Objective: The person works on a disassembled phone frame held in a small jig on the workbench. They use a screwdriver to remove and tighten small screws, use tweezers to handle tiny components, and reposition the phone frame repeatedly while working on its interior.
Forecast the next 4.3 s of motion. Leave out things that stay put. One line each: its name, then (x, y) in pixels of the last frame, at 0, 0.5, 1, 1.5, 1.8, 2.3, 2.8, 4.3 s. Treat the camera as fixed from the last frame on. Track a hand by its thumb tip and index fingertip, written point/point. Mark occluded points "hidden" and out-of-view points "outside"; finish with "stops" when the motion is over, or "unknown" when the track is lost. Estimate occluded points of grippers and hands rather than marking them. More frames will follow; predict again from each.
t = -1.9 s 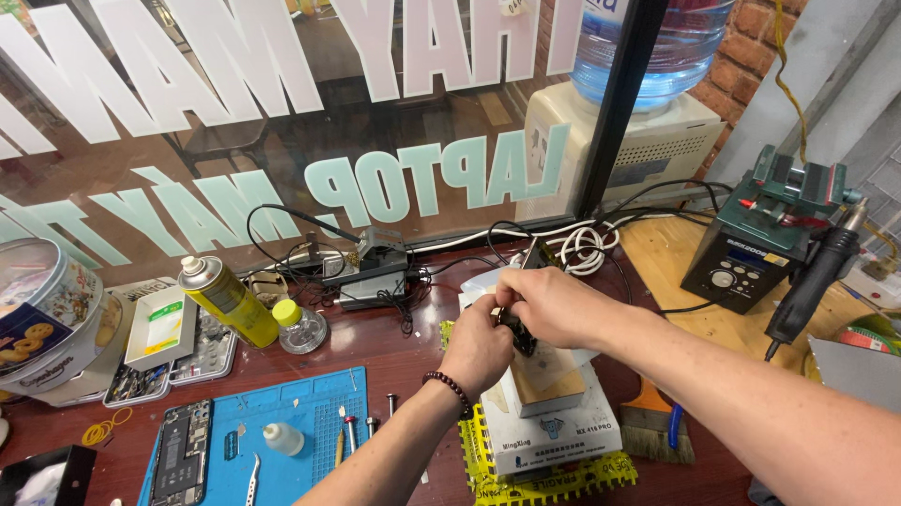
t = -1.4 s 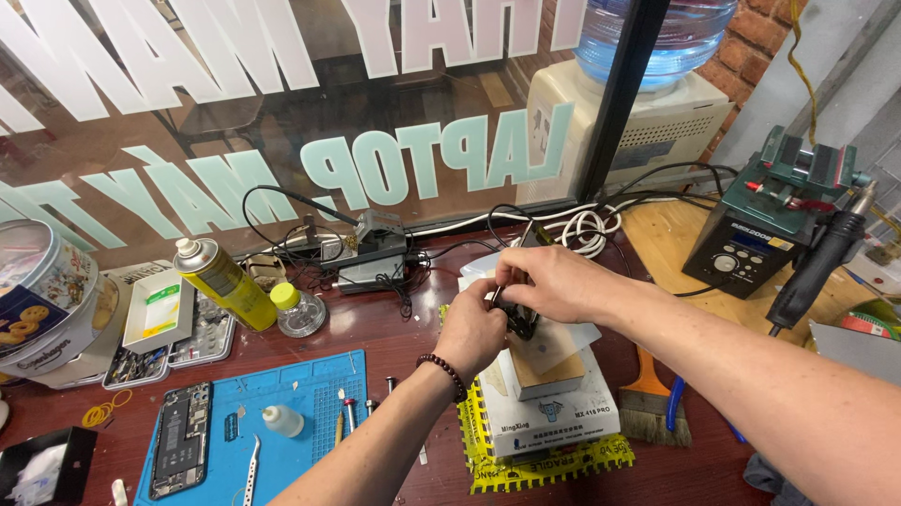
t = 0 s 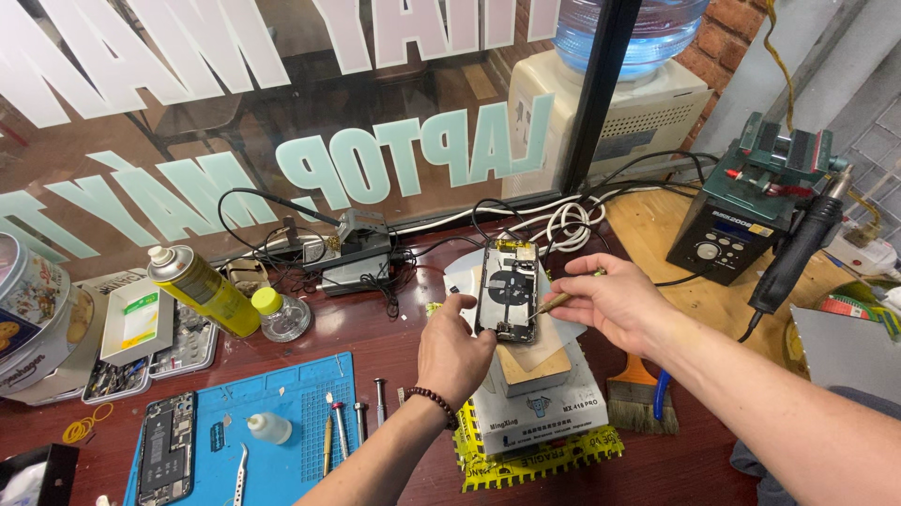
brass-handled precision tool: (570, 291) (524, 297) (531, 299) (569, 290) (592, 291) (572, 301) (565, 308) (569, 320)
left hand: (489, 334)/(473, 311) (485, 332)/(484, 342) (323, 375)/(319, 382) (322, 381)/(318, 384) (400, 304)/(397, 301) (522, 349)/(525, 328) (518, 345)/(516, 321) (509, 347)/(506, 322)
right hand: (564, 280)/(568, 269) (518, 283)/(523, 272) (526, 283)/(530, 271) (567, 273)/(570, 259) (586, 271)/(588, 258) (571, 286)/(571, 273) (560, 291)/(562, 280) (573, 299)/(573, 295)

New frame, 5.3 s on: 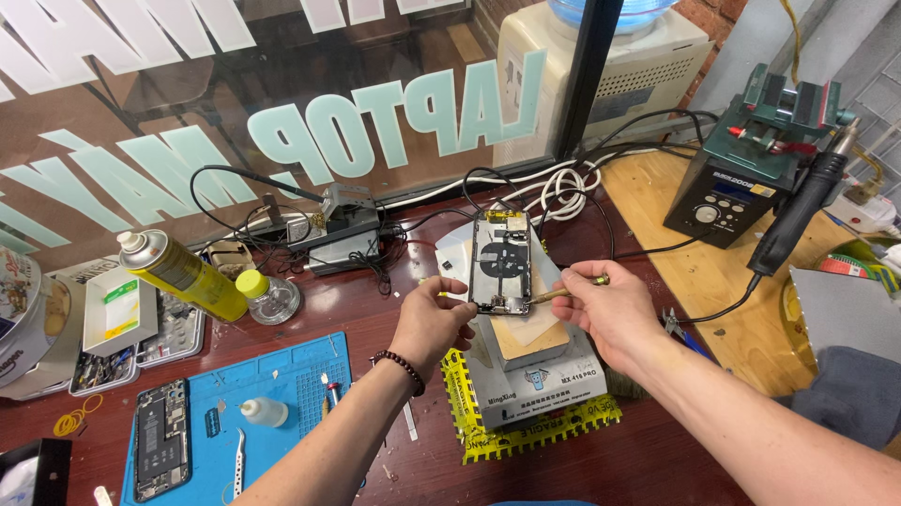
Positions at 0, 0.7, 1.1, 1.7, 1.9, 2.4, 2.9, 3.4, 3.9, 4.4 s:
brass-handled precision tool: (566, 292) (564, 286) (561, 282) (548, 291) (552, 288) (554, 287) (583, 256) (573, 255) (559, 254) (568, 249)
black charging port flex cable: (493, 306) (494, 307) (493, 308) (494, 306) (494, 306) (497, 301) (486, 294) (498, 294) (504, 257) (512, 252)
left hand: (474, 308)/(465, 293) (490, 319)/(491, 302) (496, 322)/(495, 303) (496, 321)/(490, 304) (493, 323)/(489, 302) (487, 293)/(485, 300) (470, 279)/(473, 291) (482, 281)/(485, 296) (494, 268)/(489, 253) (486, 254)/(492, 250)
right hand: (567, 272)/(568, 271) (565, 271)/(566, 275) (560, 267)/(558, 266) (546, 270)/(544, 274) (548, 271)/(547, 274) (551, 271)/(549, 272) (593, 231)/(588, 217) (516, 294)/(521, 281) (524, 267)/(527, 258) (521, 262)/(514, 244)

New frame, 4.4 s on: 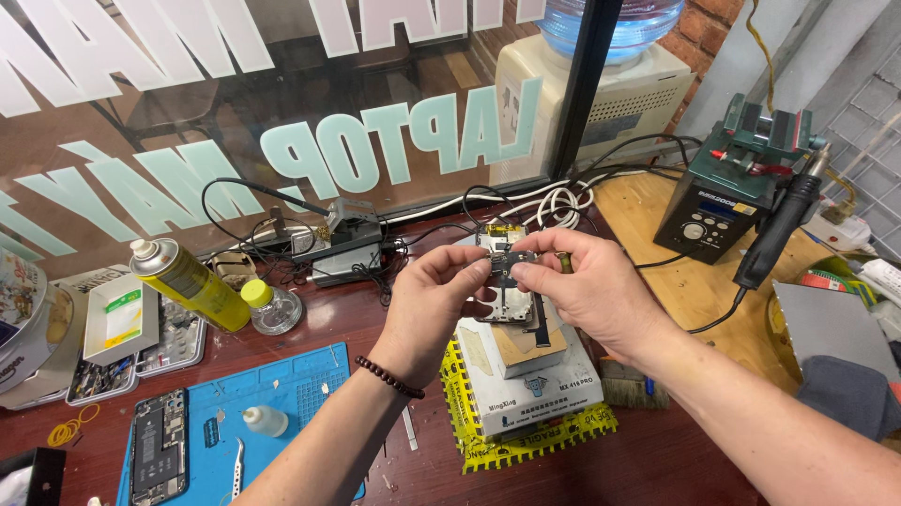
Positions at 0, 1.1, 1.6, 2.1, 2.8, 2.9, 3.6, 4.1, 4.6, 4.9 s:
brass-handled precision tool: (565, 261) (560, 266) (576, 258) (569, 261) (560, 261) (569, 244) (551, 243) (552, 245) (559, 249) (556, 260)
black charging port flex cable: (511, 264) (502, 263) (508, 251) (507, 259) (502, 262) (498, 262) (490, 254) (493, 256) (498, 256) (500, 254)
left hand: (486, 266)/(492, 262) (482, 267)/(491, 262) (492, 270)/(477, 242) (489, 277)/(486, 247) (492, 281)/(494, 273) (488, 281)/(490, 274) (477, 273)/(478, 263) (479, 275)/(478, 264) (488, 274)/(489, 260) (491, 271)/(493, 261)
right hand: (520, 273)/(512, 256) (518, 274)/(521, 264) (532, 259)/(525, 241) (527, 263)/(525, 262) (522, 266)/(522, 254) (538, 243)/(536, 231) (544, 235)/(562, 215) (546, 236)/(560, 218) (555, 235)/(566, 227) (559, 243)/(562, 247)

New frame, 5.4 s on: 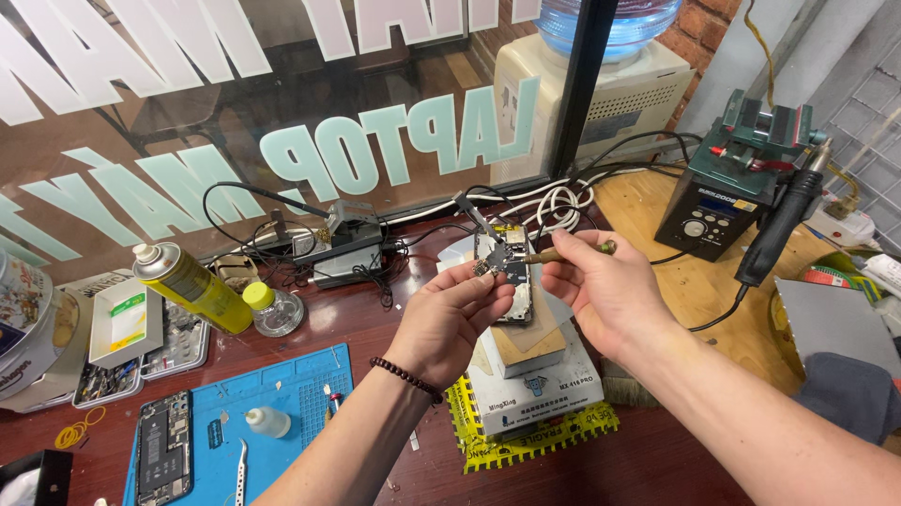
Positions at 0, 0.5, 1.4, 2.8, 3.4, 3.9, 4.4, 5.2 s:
brass-handled precision tool: (562, 254) (562, 250) (562, 251) (537, 284) (563, 262) stops
right hand: (565, 232)/(573, 238) (554, 234)/(569, 230) (557, 232)/(569, 230) (557, 268)/(552, 277) (563, 244)/(572, 247) (560, 246)/(566, 246) (561, 247)/(567, 245) (526, 265)/(524, 265)

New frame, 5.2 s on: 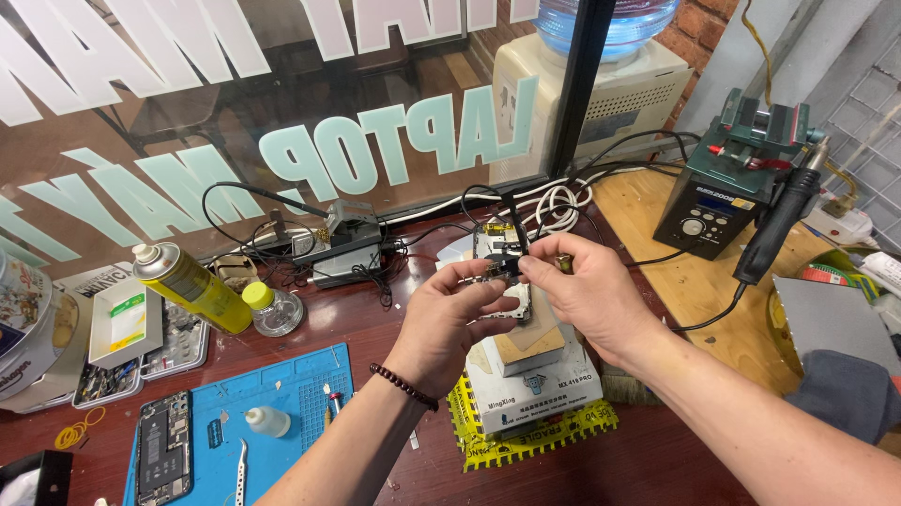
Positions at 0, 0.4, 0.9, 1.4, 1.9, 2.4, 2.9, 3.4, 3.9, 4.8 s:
empty phone frame with black charging coil: (503, 275) (503, 275) (503, 275) (503, 275) (503, 275) (503, 275) (504, 280) (514, 282) (508, 222) (494, 213)
brass-handled precision tool: (563, 264) (566, 275) (563, 282) (563, 284) (561, 276) (602, 338) (565, 281) (563, 282) (583, 271) (590, 262)
black charging port flex cable: (507, 261) (501, 269) (500, 271) (503, 267) (510, 279) (355, 354) (364, 348) (362, 346) stops
left hand: (494, 282)/(492, 267) (473, 274)/(475, 261) (471, 277)/(478, 261) (473, 282)/(479, 270) (493, 291)/(492, 281) (349, 362)/(351, 360) (357, 354)/(352, 358) (386, 311)/(375, 303) (484, 259)/(503, 245) (465, 248)/(490, 238)
right hand: (525, 264)/(522, 264) (531, 283)/(522, 269) (532, 283)/(522, 272) (529, 286)/(522, 274) (527, 291)/(527, 288) (561, 266)/(556, 270) (531, 297)/(555, 298) (538, 296)/(545, 301) (550, 242)/(553, 242) (547, 238)/(550, 230)

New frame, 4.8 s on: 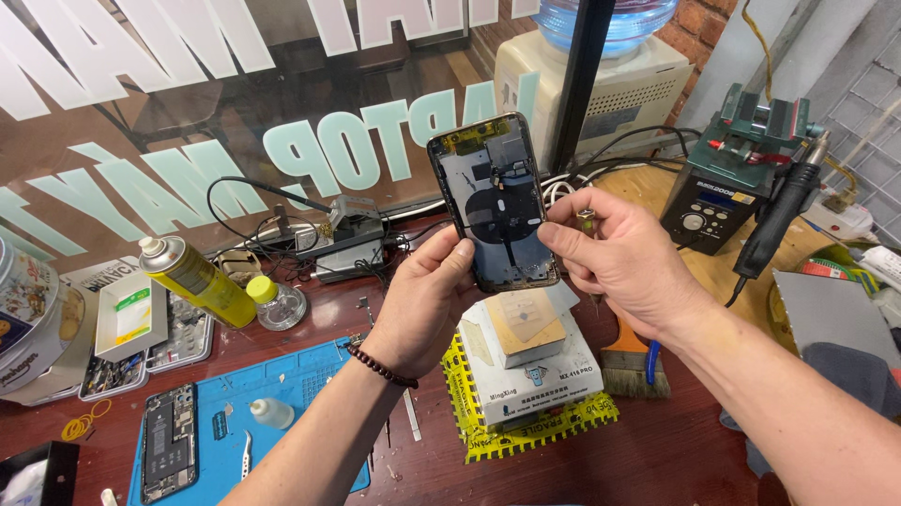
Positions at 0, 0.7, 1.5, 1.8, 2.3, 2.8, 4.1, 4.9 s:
empty phone frame with black charging coil: (496, 205) (497, 230) (498, 244) (503, 272) (508, 296) (514, 302) (515, 306) (506, 295)
brass-handled precision tool: (591, 256) (580, 252) (572, 248) (570, 267) (569, 293) (569, 297) (540, 239) (544, 223)
left hand: (467, 242)/(492, 232) (468, 251)/(494, 246) (468, 262)/(493, 261) (472, 280)/(479, 278) (480, 305)/(484, 303) (492, 314)/(488, 310) (504, 315)/(494, 286) (493, 302)/(487, 273)
right hand: (548, 231)/(551, 224) (540, 237)/(536, 235) (536, 246)/(534, 247) (536, 273)/(535, 273) (538, 305)/(538, 297) (547, 305)/(550, 292) (532, 234)/(535, 223) (533, 220)/(537, 211)

